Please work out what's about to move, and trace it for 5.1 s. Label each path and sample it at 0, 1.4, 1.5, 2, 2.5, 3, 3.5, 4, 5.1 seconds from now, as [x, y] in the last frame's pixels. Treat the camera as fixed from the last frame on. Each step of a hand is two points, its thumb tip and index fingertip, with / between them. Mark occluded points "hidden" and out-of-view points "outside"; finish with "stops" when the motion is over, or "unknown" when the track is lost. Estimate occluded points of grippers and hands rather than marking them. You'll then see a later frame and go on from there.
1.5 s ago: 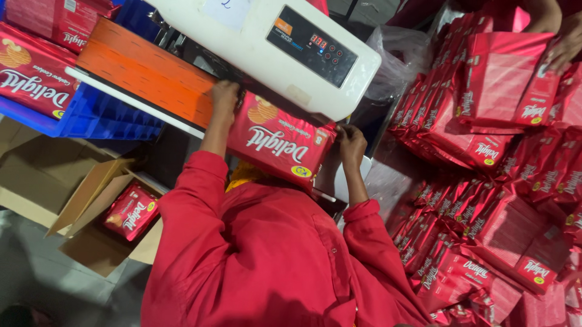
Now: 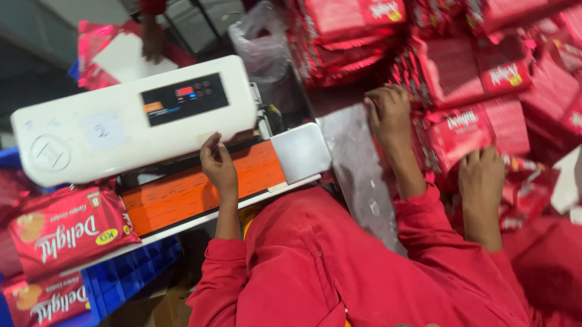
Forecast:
red Delight cookie packet: hidden [320, 141] [305, 145] [305, 146] [311, 143] [316, 154] [313, 153] [305, 146] [311, 145]
left hand: [221, 145]/[218, 135] [279, 157]/[265, 131] [273, 157]/[261, 134] [260, 146]/[258, 144] [265, 156]/[263, 154] [272, 170]/[266, 159] [266, 166]/[265, 159] [279, 161]/[269, 142] [256, 146]/[255, 144]
right hand: [367, 102]/[369, 95] [393, 130]/[385, 131] [363, 133]/[361, 136] [358, 144]/[361, 128] [373, 141]/[375, 134] [361, 154]/[371, 132] [315, 166]/[308, 142] [322, 157]/[313, 132] [370, 125]/[367, 120]

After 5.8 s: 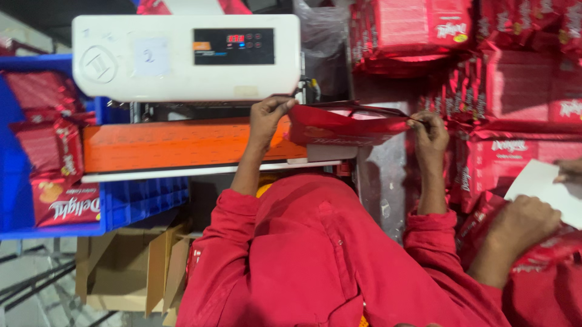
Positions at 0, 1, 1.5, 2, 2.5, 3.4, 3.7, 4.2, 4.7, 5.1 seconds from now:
red Delight cookie packet: [348, 125] [346, 124] [346, 124] [333, 136] [327, 145] [336, 130] [317, 132] [270, 135] [217, 141] [86, 139]
left hand: [292, 103]/[295, 100] [289, 107]/[291, 105] [286, 106]/[289, 105] [277, 117]/[279, 114] [293, 110]/[289, 115] [295, 102]/[290, 112] [272, 105]/[269, 112] [216, 108]/[215, 113] [194, 132]/[174, 126] [267, 99]/[253, 81]
right hand: [415, 121]/[418, 119] [410, 124]/[414, 121] [410, 125]/[409, 124] [412, 129]/[407, 126] [386, 112]/[380, 106] [390, 93]/[392, 91] [370, 87]/[372, 85] [324, 91]/[323, 90] [364, 104]/[364, 104] [422, 168]/[423, 165]

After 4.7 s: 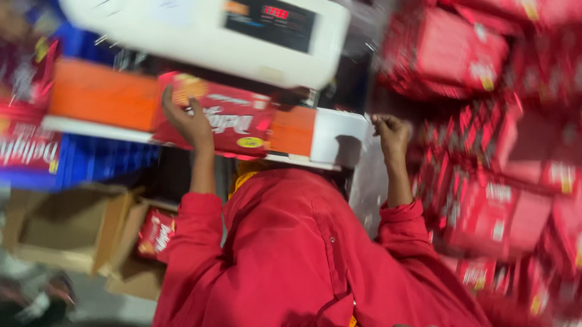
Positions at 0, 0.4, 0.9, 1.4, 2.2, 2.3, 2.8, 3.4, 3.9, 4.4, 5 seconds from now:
red Delight cookie packet: [216, 116] [60, 76] [60, 76] [60, 76] [60, 76] [60, 76] [60, 76] [60, 76] hidden hidden hidden
red Delight cookie packet: hidden [399, 260] [392, 236] [401, 215] [348, 131] [354, 133] [374, 137] [370, 134] [371, 141] [338, 160] [344, 154]
left hand: [191, 98]/[169, 86] [284, 87]/[275, 63] [286, 94]/[279, 74] [329, 134]/[329, 107] [307, 127]/[306, 95] [307, 126]/[307, 94] [315, 125]/[312, 101] [291, 101]/[298, 94] [299, 93]/[300, 92] [301, 104]/[298, 103] [307, 103]/[310, 105]
right hand: [375, 116]/[374, 116] [419, 197]/[420, 195] [379, 247]/[400, 250] [416, 217]/[418, 212] [379, 148]/[384, 131] [394, 155]/[403, 134] [418, 137]/[420, 136] [409, 131]/[412, 129] [417, 134]/[416, 134] [400, 129]/[397, 125] [400, 128]/[400, 125]

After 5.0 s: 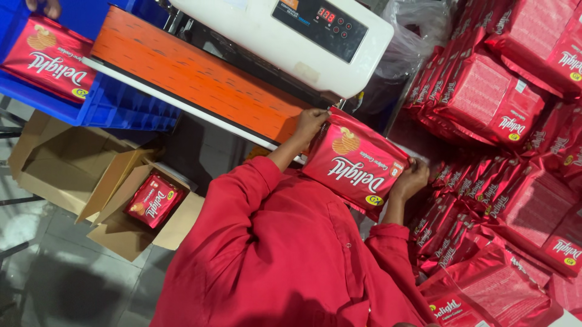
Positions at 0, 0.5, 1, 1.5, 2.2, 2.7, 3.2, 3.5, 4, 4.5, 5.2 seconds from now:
red Delight cookie packet: [356, 163] [363, 154] [317, 135] [261, 107] [152, 5] stops
red Delight cookie packet: hidden hidden hidden hidden hidden [513, 88] [397, 149] [385, 147] [386, 158] [383, 163] [391, 156]
left hand: [332, 110]/[334, 113] [335, 105]/[329, 115] [293, 84]/[289, 89] [214, 50]/[221, 47] [207, 45]/[211, 41] [326, 86]/[328, 83] [344, 139]/[354, 100] [335, 130]/[343, 99] [336, 118]/[339, 115] [334, 115]/[338, 112] [326, 110]/[330, 111]
right hand: [414, 159]/[416, 156] [420, 152]/[420, 151] [391, 124]/[392, 123] [351, 98]/[350, 100] [463, 41]/[489, 26] [483, 154]/[484, 151] [439, 192]/[438, 192] [397, 184]/[415, 168] [393, 186]/[421, 164] [419, 182]/[427, 176] [424, 191]/[428, 189]

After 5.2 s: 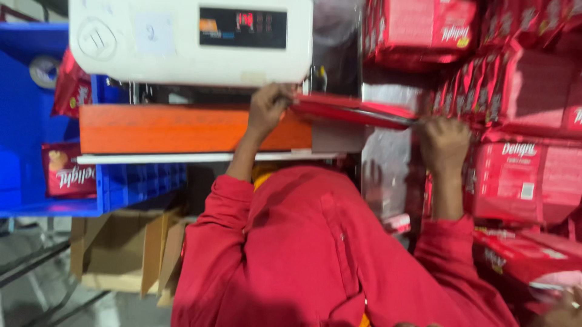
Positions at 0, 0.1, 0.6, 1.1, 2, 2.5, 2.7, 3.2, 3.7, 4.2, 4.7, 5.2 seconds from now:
red Delight cookie packet: [355, 111] [351, 114] [348, 109] [348, 130] [351, 130] [331, 126] [313, 126] [261, 129] [65, 117] stops
red Delight cookie packet: hidden hidden hidden hidden hidden hidden hidden hidden hidden [402, 266] [400, 251] [455, 213]
left hand: [291, 100]/[293, 99] [287, 101]/[291, 100] [286, 96]/[293, 91] [285, 109]/[286, 105] [310, 95]/[312, 99] [282, 94]/[284, 102] [258, 94]/[261, 99] [185, 101]/[188, 98] [253, 93]/[255, 85] [289, 86]/[292, 79] [292, 91]/[298, 85] [340, 153]/[350, 137]
right hand: [421, 127]/[424, 123] [419, 127]/[423, 124] [418, 112]/[417, 111] [426, 124]/[422, 120] [409, 100]/[408, 97] [385, 85]/[385, 85] [363, 84]/[364, 84] [315, 84]/[321, 77] [388, 134]/[403, 126] [426, 251]/[442, 245] [409, 258]/[419, 271] [467, 230]/[464, 244]

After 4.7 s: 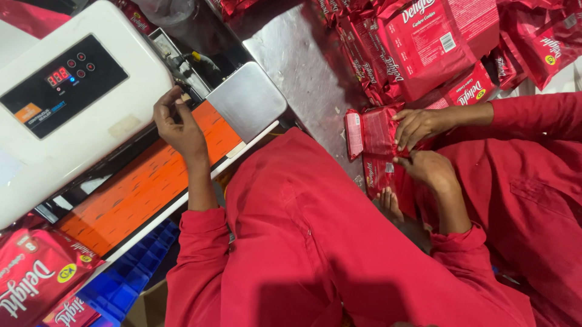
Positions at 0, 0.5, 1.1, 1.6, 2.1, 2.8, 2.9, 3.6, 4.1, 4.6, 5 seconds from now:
red Delight cookie packet: [387, 159] [405, 106] [247, 101] [241, 95] [245, 97] [256, 113] [256, 111] [270, 92] [258, 86] [220, 125] [182, 159]
left hand: [178, 100]/[178, 90] [269, 124]/[264, 104] [233, 130]/[212, 106] [183, 114]/[179, 110] [177, 114]/[175, 110] [190, 113]/[189, 116] [194, 115]/[193, 120] [200, 89]/[204, 89] [187, 92]/[190, 105] [143, 136]/[145, 143] [103, 200]/[101, 191]
right hand: [397, 161]/[413, 164] [424, 114]/[430, 126] [285, 99]/[286, 77] [297, 60]/[297, 55] [301, 54]/[299, 42] [274, 39]/[273, 40] [268, 41]/[268, 42] [291, 21]/[291, 20] [268, 14]/[269, 11] [222, 50]/[222, 48] [193, 78]/[194, 75]

